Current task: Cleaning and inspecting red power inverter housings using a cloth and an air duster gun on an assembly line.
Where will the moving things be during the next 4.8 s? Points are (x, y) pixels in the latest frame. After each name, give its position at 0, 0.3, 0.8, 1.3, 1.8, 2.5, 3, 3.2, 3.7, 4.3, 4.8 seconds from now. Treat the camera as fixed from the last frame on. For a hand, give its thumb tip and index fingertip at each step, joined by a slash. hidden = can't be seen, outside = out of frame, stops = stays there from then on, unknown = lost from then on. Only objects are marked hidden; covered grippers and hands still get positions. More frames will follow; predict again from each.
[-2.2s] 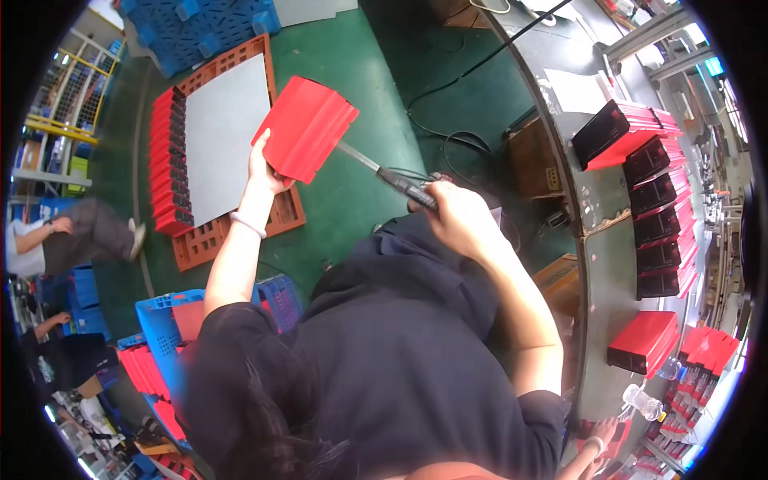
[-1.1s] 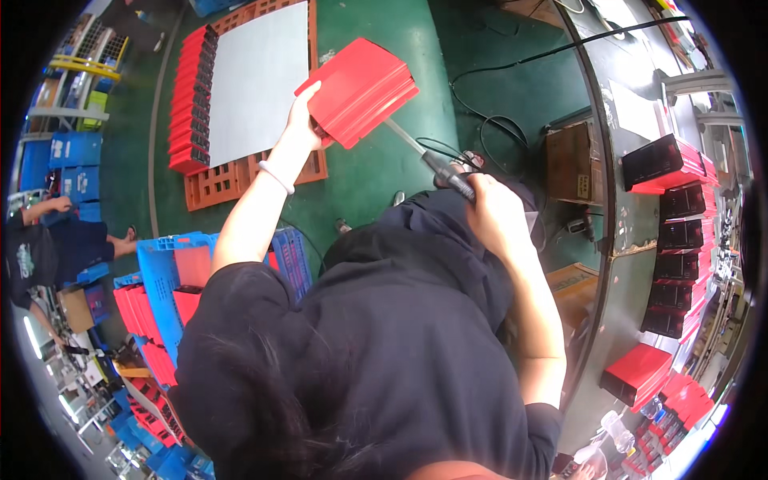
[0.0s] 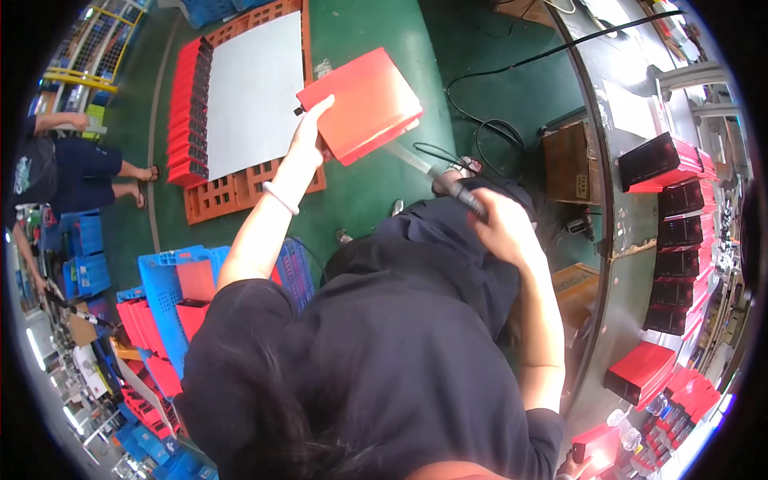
red power inverter: (362, 106) (370, 111) (384, 115) (370, 129) (381, 121) (405, 79) (424, 89) (433, 94) (444, 104) (464, 109) (450, 92)
black air duster gun: (458, 192) (481, 167) (493, 167) (535, 114) (652, 87) (622, 68) stops
dark gray cloth: hidden hidden hidden hidden hidden (500, 128) (505, 98) (488, 126) (399, 242) (554, 115) (500, 136)
left hand: (329, 96)/(338, 98) (353, 109)/(342, 93) (371, 141)/(351, 107) (358, 133)/(346, 110) (352, 115)/(350, 106) (352, 63)/(381, 77) (376, 71)/(407, 83) (383, 76)/(412, 87) (391, 90)/(414, 103) (415, 90)/(441, 104) (394, 88)/(428, 98)
right hand: (474, 214)/(476, 198) (487, 203)/(492, 189) (491, 206)/(496, 197) (533, 140)/(533, 134) (655, 79)/(648, 80) (507, 112)/(511, 101) (500, 119)/(503, 101) (471, 152)/(469, 139) (411, 248)/(406, 242) (554, 125)/(567, 114) (511, 151)/(500, 133)

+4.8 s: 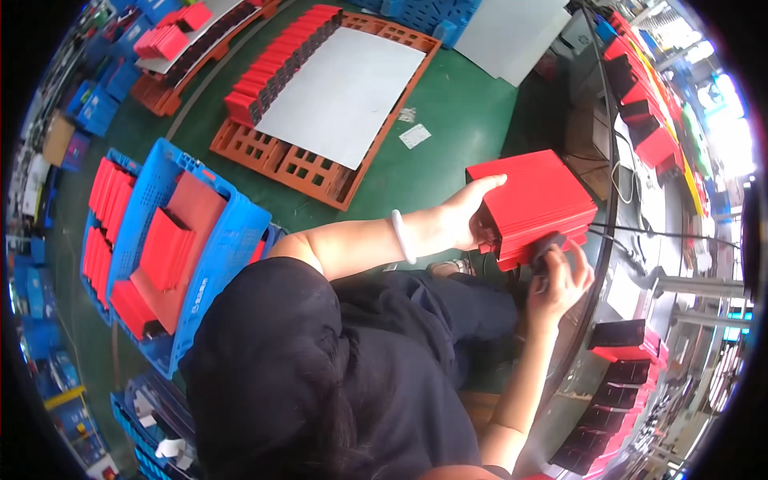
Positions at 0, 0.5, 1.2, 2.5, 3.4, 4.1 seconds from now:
red power inverter: (532, 206) (522, 196) (525, 216) (526, 224) (554, 229) (552, 251)
dark gray cloth: (546, 254) (494, 255) (506, 262) (567, 271) (488, 310) (536, 292)
left hand: (502, 178)/(512, 201) (499, 169)/(509, 189) (503, 192)/(510, 214) (520, 190)/(517, 210) (533, 188)/(536, 214) (543, 208)/(546, 240)
right hand: (545, 268)/(549, 251) (487, 278)/(498, 259) (509, 271)/(522, 255) (551, 289)/(565, 275) (496, 317)/(506, 304) (524, 316)/(535, 306)

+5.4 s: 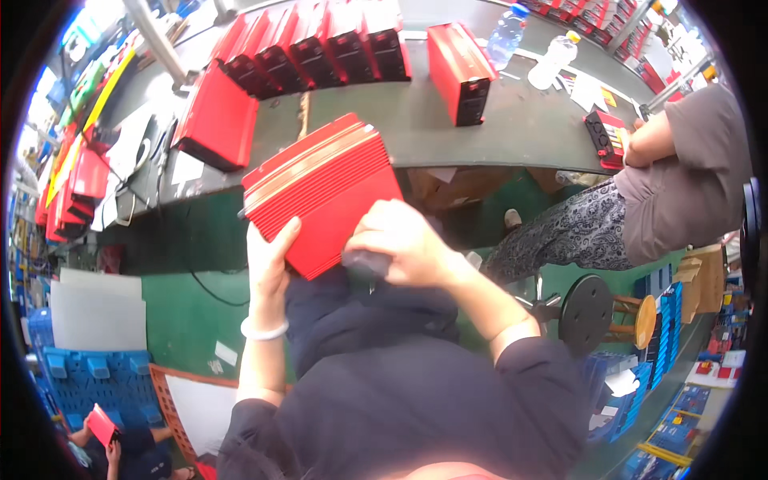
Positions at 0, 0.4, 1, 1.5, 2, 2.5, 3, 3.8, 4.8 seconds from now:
red power inverter: (322, 194) (327, 150) (391, 122) (430, 130) (511, 103) (515, 90) stops
dark gray cloth: (366, 263) (470, 108) (534, 118) (527, 135) (519, 152) (510, 170) (531, 173) (360, 162) (313, 121)
red power inverter: (460, 72) (462, 69) (522, 86) (555, 88) stops
red power inverter: (217, 118) (217, 118) (217, 118) (217, 118) (217, 118) (217, 118) (217, 118) (217, 118) (256, 119)
left hand: (293, 221)/(277, 191) (304, 177)/(277, 150) (367, 144)/(345, 113) (403, 145)/(387, 110) (461, 115)/(446, 75) (393, 194)/(394, 168) unknown
right hand: (364, 246)/(361, 237) (449, 101)/(497, 79) (521, 103)/(545, 100) (533, 135)/(538, 111) (508, 129)/(535, 130) (529, 141)/(551, 142) (554, 133)/(560, 111) (348, 117)/(344, 109) (290, 131)/(299, 101)

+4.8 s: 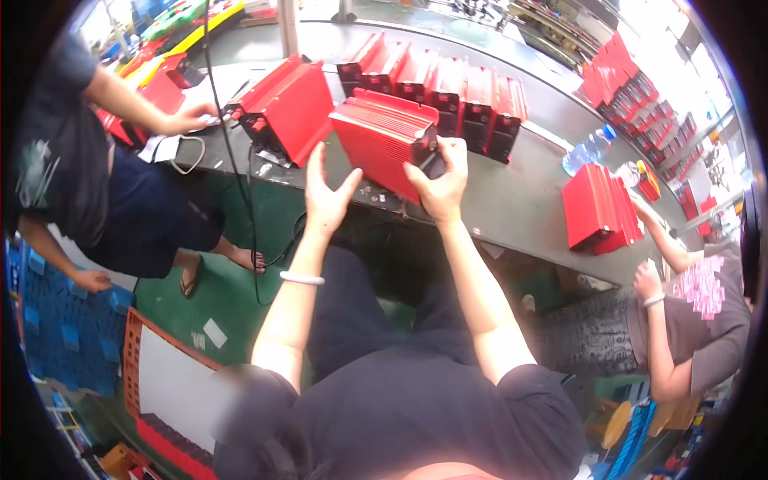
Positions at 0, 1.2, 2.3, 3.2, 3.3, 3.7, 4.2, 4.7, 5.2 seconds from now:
dark gray cloth: (432, 168) (441, 285) (459, 286) (421, 255) (413, 254) (476, 226) (470, 222) (425, 197) (355, 222)
red power inverter: (384, 142) (418, 308) (421, 308) (409, 289) (411, 286) (404, 256) (368, 223) (347, 220) (294, 229)
left hand: (358, 173)/(326, 145) (405, 326)/(392, 296) (407, 327)/(392, 293) (423, 308)/(401, 281) (425, 302)/(402, 278) (380, 264)/(373, 245) (316, 230)/(342, 221) (297, 226)/(319, 219) (251, 243)/(269, 232)
right hand: (408, 167)/(426, 143) (443, 286)/(442, 271) (476, 290)/(477, 287) (419, 273)/(421, 266) (416, 266)/(418, 258) (494, 220)/(492, 219) (482, 214)/(490, 213) (427, 203)/(428, 194) (360, 259)/(345, 252)

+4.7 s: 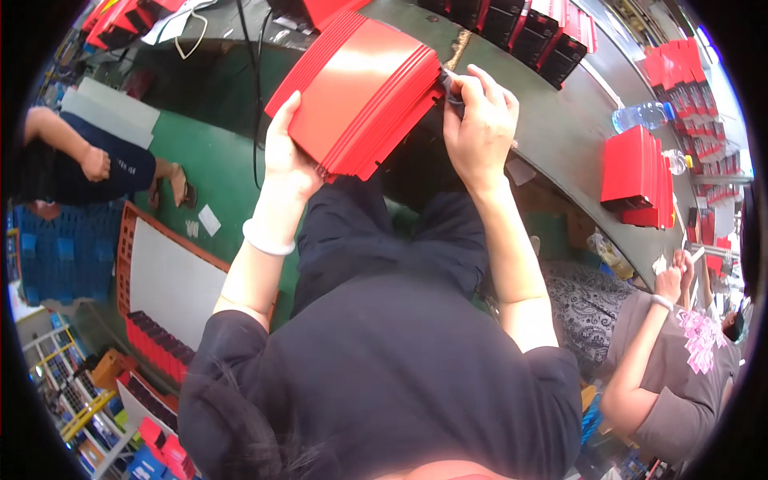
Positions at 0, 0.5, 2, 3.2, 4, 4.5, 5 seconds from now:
black air duster gun: hidden hidden hidden hidden outside outside (368, 23)
dark gray cloth: (451, 89) (364, 97) (315, 244) hidden hidden hidden hidden
red power inverter: (356, 96) (294, 97) (244, 110) (254, 167) (265, 182) (291, 156) (350, 165)
left hand: (297, 92)/(325, 90) (242, 106)/(267, 98) (192, 138)/(227, 121) (219, 195)/(238, 177) (226, 208)/(243, 180) (232, 173)/(269, 136) (272, 134)/(322, 110)
right hand: (452, 97)/(456, 86) (361, 140)/(345, 128) (309, 220)/(313, 209) (266, 36)/(280, 22) (237, 28)/(234, 16) (316, 110)/(313, 94) (358, 163)/(347, 162)

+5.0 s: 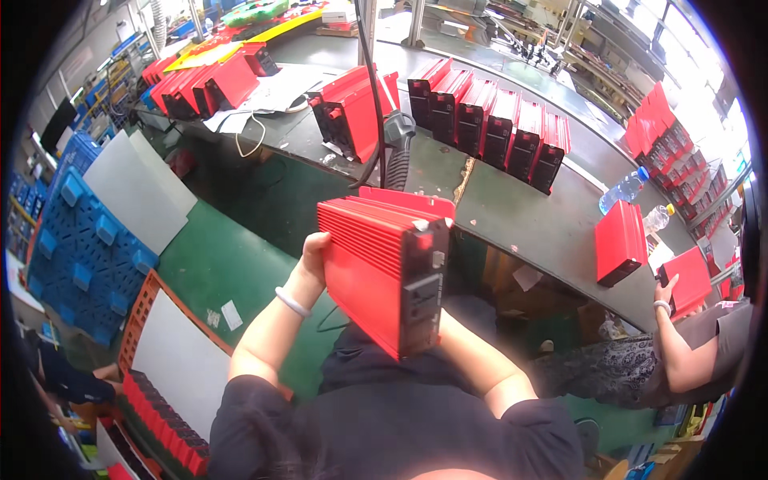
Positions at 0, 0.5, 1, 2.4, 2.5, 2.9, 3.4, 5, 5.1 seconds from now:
black air duster gun: (398, 146) (395, 164) (432, 147) (332, 298) (331, 326) (338, 297) (351, 298) (354, 277) (358, 295)
red power inverter: (384, 269) (388, 271) (348, 262) (240, 288) (239, 292) (243, 301) (252, 301) (275, 302) (274, 300)
left hand: (320, 234)/(362, 220) (326, 239)/(358, 229) (291, 260)/(313, 230) (210, 308)/(222, 298) (209, 312)/(221, 302) (210, 317)/(223, 305) (232, 310)/(230, 299) (282, 323)/(257, 302) (279, 322)/(255, 304)
right hand: (387, 271)/(378, 270) (404, 188)/(401, 191) (430, 144)/(425, 151) (356, 314)/(355, 303) (353, 320)/(351, 310) (354, 305)/(353, 294) (369, 308)/(370, 301) (371, 306)/(371, 305) (378, 316)/(380, 315)

